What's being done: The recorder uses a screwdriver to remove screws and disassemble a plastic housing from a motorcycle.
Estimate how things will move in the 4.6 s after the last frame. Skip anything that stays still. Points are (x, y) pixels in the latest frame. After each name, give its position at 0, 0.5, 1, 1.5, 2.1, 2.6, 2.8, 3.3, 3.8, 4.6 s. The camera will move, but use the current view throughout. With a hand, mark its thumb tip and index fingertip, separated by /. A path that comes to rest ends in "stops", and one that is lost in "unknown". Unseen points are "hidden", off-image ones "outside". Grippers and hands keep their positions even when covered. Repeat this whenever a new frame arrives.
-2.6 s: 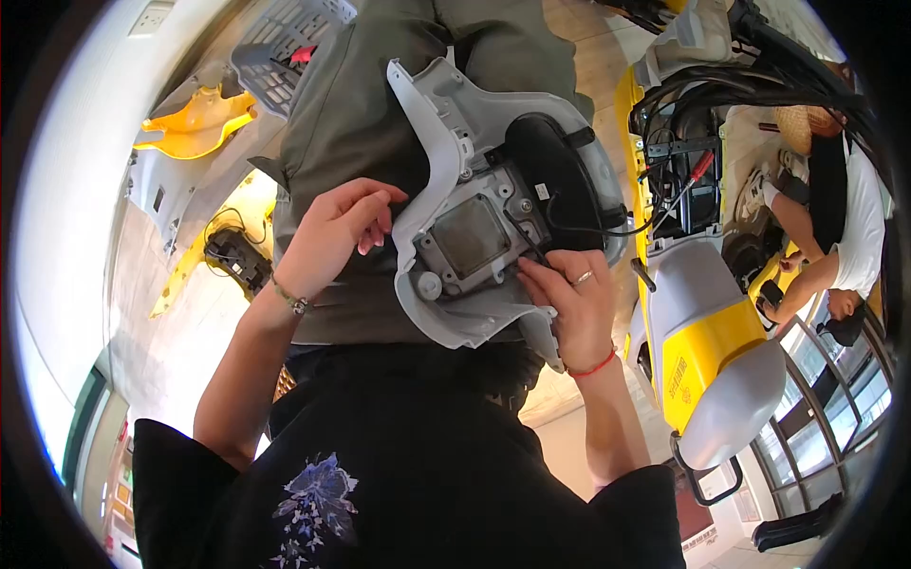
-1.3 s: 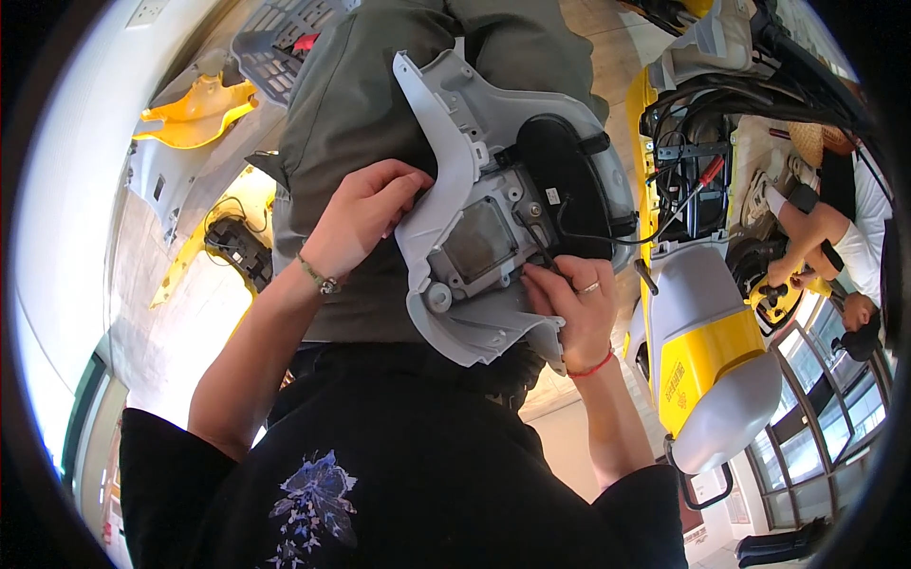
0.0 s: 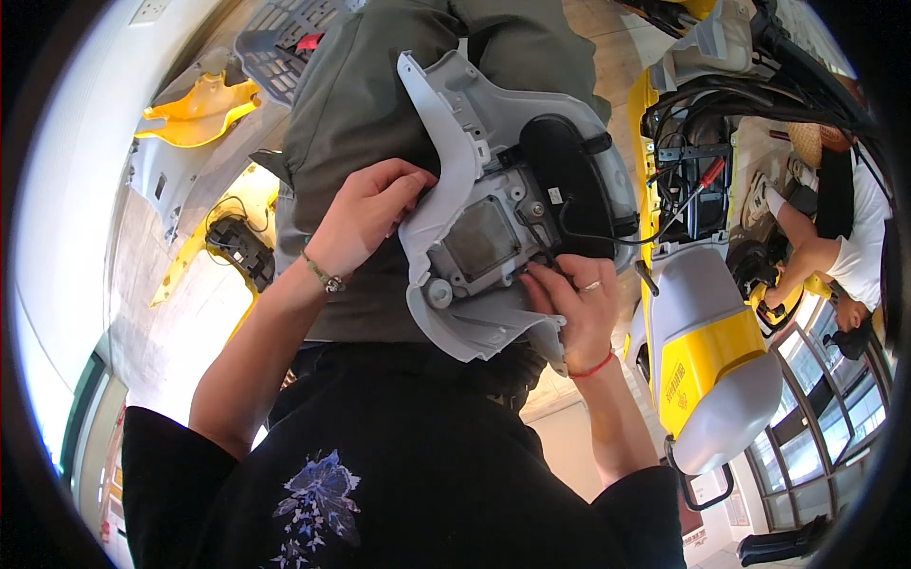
black hex key: (542, 252) (542, 249) (540, 249) (588, 286) (554, 291) (550, 287) (542, 285) (533, 280) (546, 280) (548, 282)
right hand: (534, 282)/(541, 268) (532, 281)/(539, 270) (533, 281)/(537, 267) (603, 311)/(603, 283) (589, 322)/(579, 301) (589, 317)/(575, 294) (585, 324)/(564, 295) (570, 323)/(548, 288) (580, 320)/(561, 281) (575, 327)/(552, 285)

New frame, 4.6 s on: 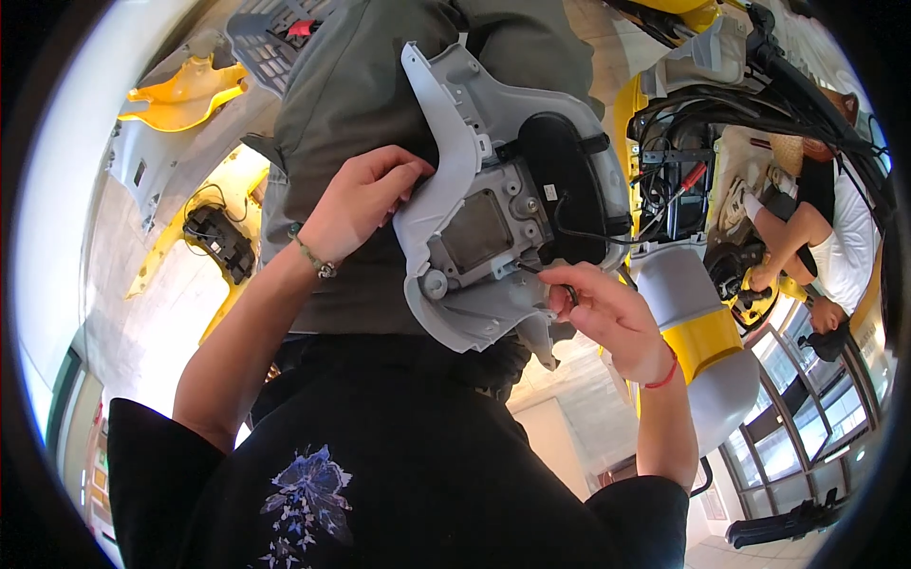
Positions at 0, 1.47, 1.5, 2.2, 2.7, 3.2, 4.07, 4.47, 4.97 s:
right hand: (569, 318)/(547, 277) (566, 279)/(574, 251) (569, 276)/(577, 248) (564, 303)/(561, 276) (577, 282)/(568, 264) (554, 298)/(563, 273) (564, 311)/(555, 287) (567, 275)/(561, 259) (564, 284)/(566, 259)

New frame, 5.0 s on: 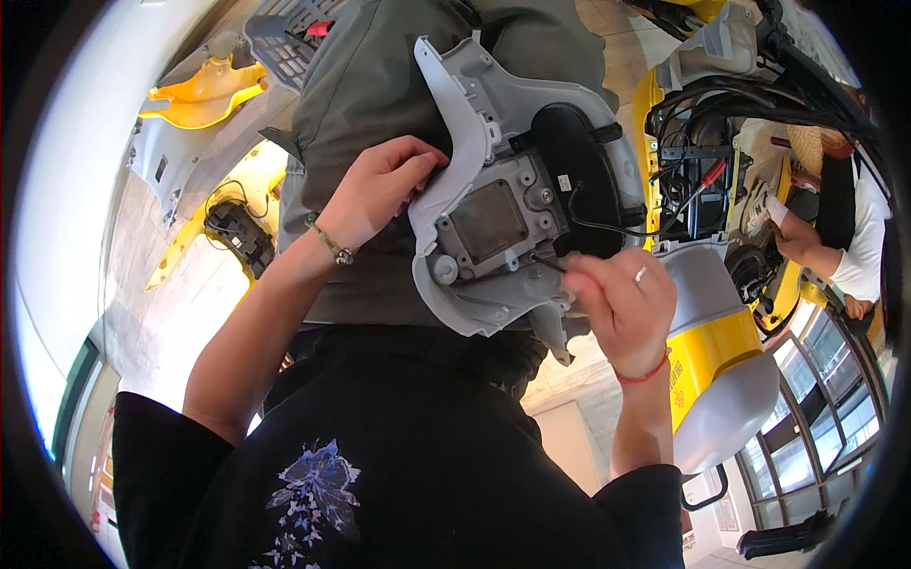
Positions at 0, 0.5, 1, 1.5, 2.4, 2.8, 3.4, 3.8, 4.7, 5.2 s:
right hand: (578, 275)/(579, 248) (594, 296)/(575, 278) (544, 315)/(557, 289) (561, 291)/(576, 283) (573, 284)/(570, 259) (570, 292)/(569, 266) (583, 298)/(566, 262) (572, 275)/(568, 257) (585, 275)/(571, 257) (578, 284)/(571, 257)

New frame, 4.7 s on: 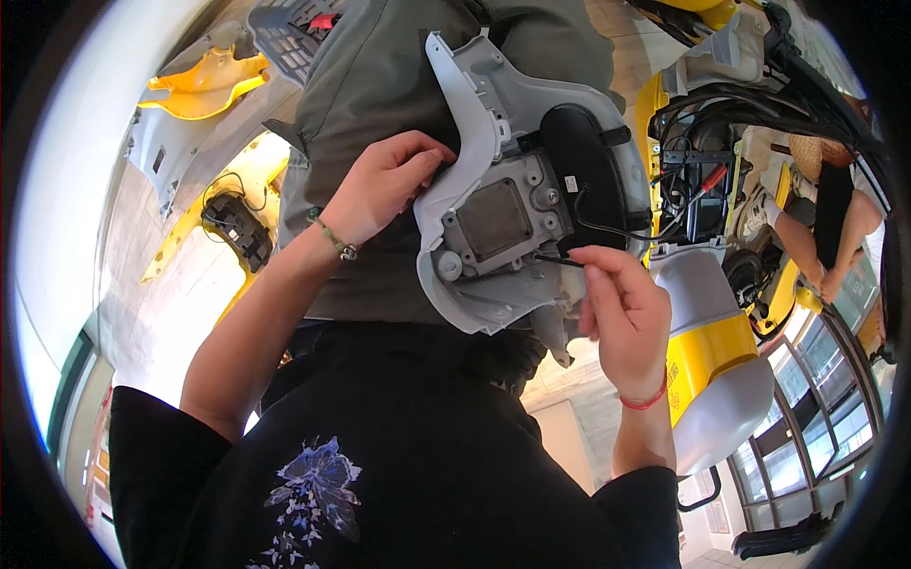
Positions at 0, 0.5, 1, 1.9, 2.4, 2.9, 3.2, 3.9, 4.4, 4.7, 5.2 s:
right hand: (590, 276)/(575, 258) (582, 285)/(576, 258) (594, 276)/(588, 247) (593, 268)/(591, 244) (599, 274)/(599, 250) (597, 282)/(584, 263) (593, 283)/(583, 268) (592, 306)/(580, 293) (607, 294)/(592, 285) (599, 300)/(577, 273) (585, 295)/(594, 278)

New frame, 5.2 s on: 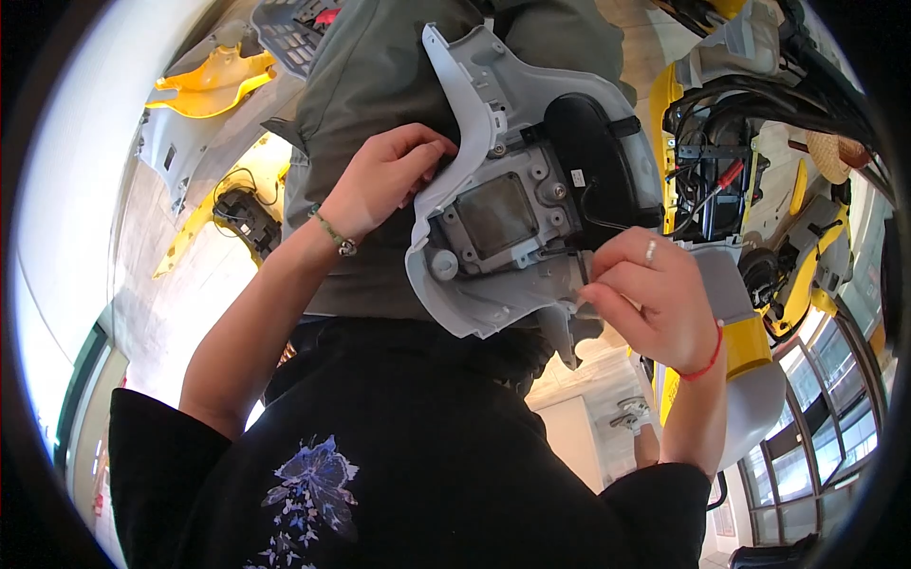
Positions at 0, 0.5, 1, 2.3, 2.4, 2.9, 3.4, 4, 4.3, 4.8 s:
gray plastic housing with black insert: (530, 185) (530, 184) (533, 184) (479, 136) (479, 136) (479, 136) (500, 176) stops
black hex key: (576, 257) (577, 278) (564, 276) (363, 176) (366, 180) (574, 128) hidden hidden hidden hidden
left hand: (439, 145)/(454, 152) (440, 145)/(454, 151) (443, 146)/(457, 153) (257, 227)/(458, 166) (266, 224)/(455, 172) (376, 132)/(404, 137) (452, 134)/(459, 152) (463, 128)/(464, 152) stops
right hand: (591, 297)/(601, 280) (585, 293)/(565, 257) (558, 292)/(585, 277) (396, 273)/(380, 249) (398, 279)/(380, 256) (572, 202)/(573, 179) (520, 163)/(513, 149) (515, 164)/(502, 154) (510, 165)/(505, 155) (498, 161)/(505, 150)

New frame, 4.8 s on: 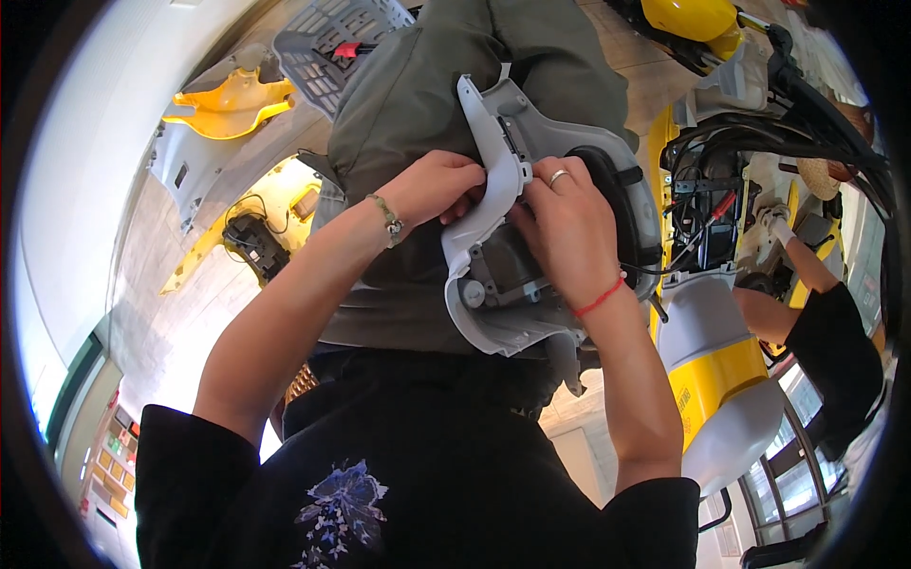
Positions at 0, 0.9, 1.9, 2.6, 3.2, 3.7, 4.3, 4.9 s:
black hex key: hidden hidden (595, 185) (391, 151) hidden hidden (397, 187) (468, 153)
long red-handled screwdriver: (709, 222) (709, 222) (709, 222) (709, 222) (709, 222) (705, 220) (713, 229) (773, 322)
left hand: (486, 173)/(486, 196) (486, 177)/(487, 198) (483, 178)/(484, 197) (411, 125)/(489, 148) (374, 135)/(400, 192) (373, 180)/(400, 226) (425, 178)/(449, 211) (482, 166)/(465, 192)
right hand: (519, 204)/(525, 195) (521, 205)/(528, 195) (632, 206)/(623, 181) (493, 265)/(467, 230) (698, 284)/(697, 276) (711, 217)/(710, 219) (708, 223)/(711, 227) (805, 355)/(823, 326)

